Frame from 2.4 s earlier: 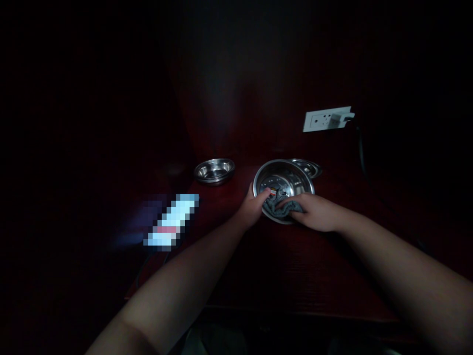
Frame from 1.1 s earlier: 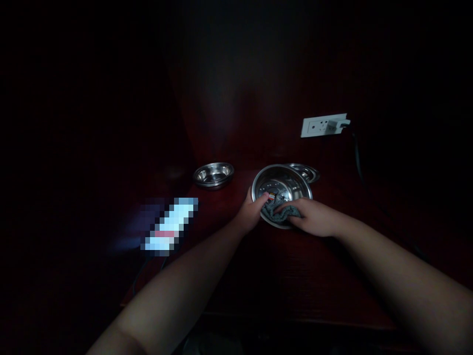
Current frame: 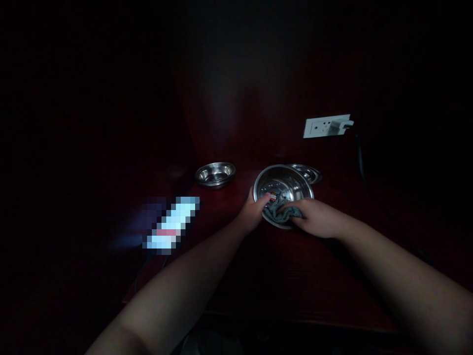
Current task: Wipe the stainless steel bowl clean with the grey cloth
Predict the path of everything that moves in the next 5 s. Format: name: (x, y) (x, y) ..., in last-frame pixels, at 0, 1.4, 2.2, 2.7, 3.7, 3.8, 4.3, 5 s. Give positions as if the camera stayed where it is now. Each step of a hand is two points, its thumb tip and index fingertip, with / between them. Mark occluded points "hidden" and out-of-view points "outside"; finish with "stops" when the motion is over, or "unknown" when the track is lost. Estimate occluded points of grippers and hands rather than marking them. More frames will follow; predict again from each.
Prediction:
grey cloth: (281, 211) (282, 210) (282, 210) (282, 209) (284, 188) (285, 187) (279, 200) (277, 206)
left hand: (271, 192)/(265, 182) (271, 192)/(264, 182) (271, 192)/(264, 183) (271, 192)/(264, 183) (273, 200)/(270, 182) (275, 199)/(272, 180) (267, 186)/(278, 185) (260, 186)/(258, 176)
right hand: (292, 218)/(279, 217) (294, 217)/(284, 218) (294, 217)/(283, 217) (294, 216)/(283, 218) (284, 203)/(277, 187) (283, 201)/(275, 184) (276, 213)/(263, 206) (286, 217)/(274, 211)

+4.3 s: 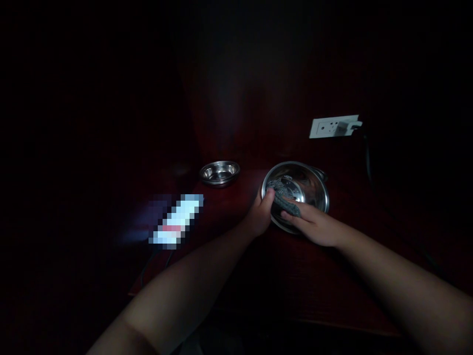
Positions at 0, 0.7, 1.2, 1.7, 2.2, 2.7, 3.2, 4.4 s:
large stainless steel bowl: (296, 196) (281, 190) (291, 195) (293, 197) (283, 191) (288, 194) (296, 199) (285, 194)
grey cloth: (284, 200) (281, 206) (287, 189) (280, 204) (280, 209) (286, 194) (282, 197) (282, 202)
left hand: (272, 186)/(282, 186) (264, 186)/(263, 176) (270, 184)/(273, 178) (269, 186)/(277, 184) (263, 185)/(264, 177) (269, 185)/(271, 178) (274, 187)/(278, 180) (267, 186)/(268, 179)
right hand: (281, 213)/(267, 206) (289, 217)/(277, 211) (289, 204)/(283, 185) (279, 215)/(262, 205) (282, 220)/(268, 214) (290, 205)/(286, 191) (288, 215)/(273, 193) (291, 215)/(278, 203)

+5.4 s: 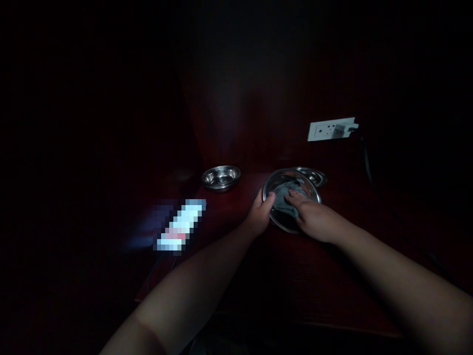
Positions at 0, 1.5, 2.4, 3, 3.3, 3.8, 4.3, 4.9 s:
large stainless steel bowl: (291, 200) (284, 194) (296, 195) (295, 195) (287, 192) (284, 192) (283, 192) (291, 195)
grey cloth: (287, 198) (282, 213) (287, 183) (283, 200) (284, 207) (305, 178) (282, 213) (290, 192)
left hand: (275, 191)/(277, 183) (266, 189)/(265, 181) (275, 190)/(274, 179) (267, 190)/(273, 182) (264, 188)/(265, 178) (264, 188)/(264, 177) (262, 188)/(262, 179) (270, 189)/(272, 180)
right hand: (297, 217)/(284, 196) (287, 224)/(272, 218) (287, 204)/(290, 178) (280, 216)/(268, 211) (279, 219)/(280, 226) (313, 185)/(307, 185) (289, 224)/(269, 212) (294, 210)/(290, 186)

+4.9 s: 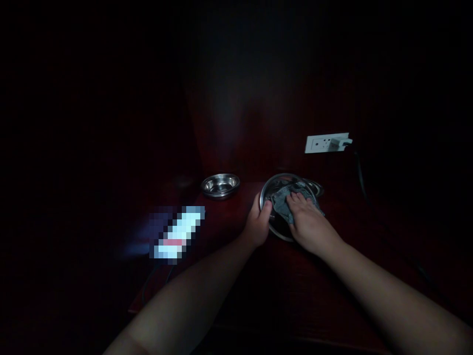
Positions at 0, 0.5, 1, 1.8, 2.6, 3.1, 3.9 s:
grey cloth: (287, 202) (280, 217) (281, 225) (283, 209) (286, 205) (284, 213) (281, 226)
right hand: (292, 221)/(288, 197) (283, 228)/(265, 212) (281, 235)/(273, 237) (291, 224)/(277, 208) (292, 222)/(278, 204) (290, 225)/(275, 212) (287, 233)/(272, 229)

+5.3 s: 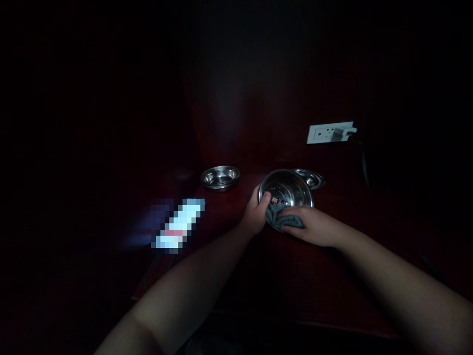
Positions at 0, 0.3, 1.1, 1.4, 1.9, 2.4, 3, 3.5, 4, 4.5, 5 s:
large stainless steel bowl: (286, 199) (287, 200) (287, 200) (288, 199) (288, 200) (288, 200) (289, 201) (288, 202) (290, 202) (293, 207) (288, 203)
grey cloth: (282, 218) (283, 218) (284, 218) (284, 217) (284, 217) (284, 217) (284, 217) (284, 218) (282, 215) (289, 201) (287, 202)
left hand: (268, 192)/(269, 183) (268, 192)/(269, 184) (269, 192)/(271, 185) (269, 192)/(270, 185) (269, 192)/(271, 185) (269, 192)/(271, 185) (269, 192)/(271, 186) (269, 192)/(270, 186) (271, 192)/(274, 188) (278, 196)/(278, 186) (275, 195)/(273, 188)
right hand: (282, 228)/(276, 225) (283, 229)/(278, 226) (282, 229)/(277, 225) (282, 229)/(276, 224) (281, 229)/(276, 224) (282, 229)/(277, 224) (283, 226)/(279, 227) (284, 225)/(281, 226) (292, 226)/(266, 212) (301, 216)/(278, 196) (296, 215)/(283, 203)

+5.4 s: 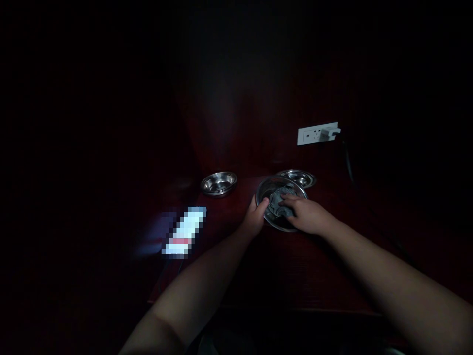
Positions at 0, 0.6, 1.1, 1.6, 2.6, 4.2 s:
left hand: (269, 197)/(267, 191) (264, 195)/(262, 193) (266, 195)/(262, 191) (265, 195)/(261, 189) (250, 199)/(243, 193) (270, 195)/(267, 193)
right hand: (287, 216)/(278, 205) (275, 225)/(270, 215) (274, 228)/(269, 210) (269, 224)/(267, 207) (271, 221)/(268, 206) (275, 220)/(266, 210)

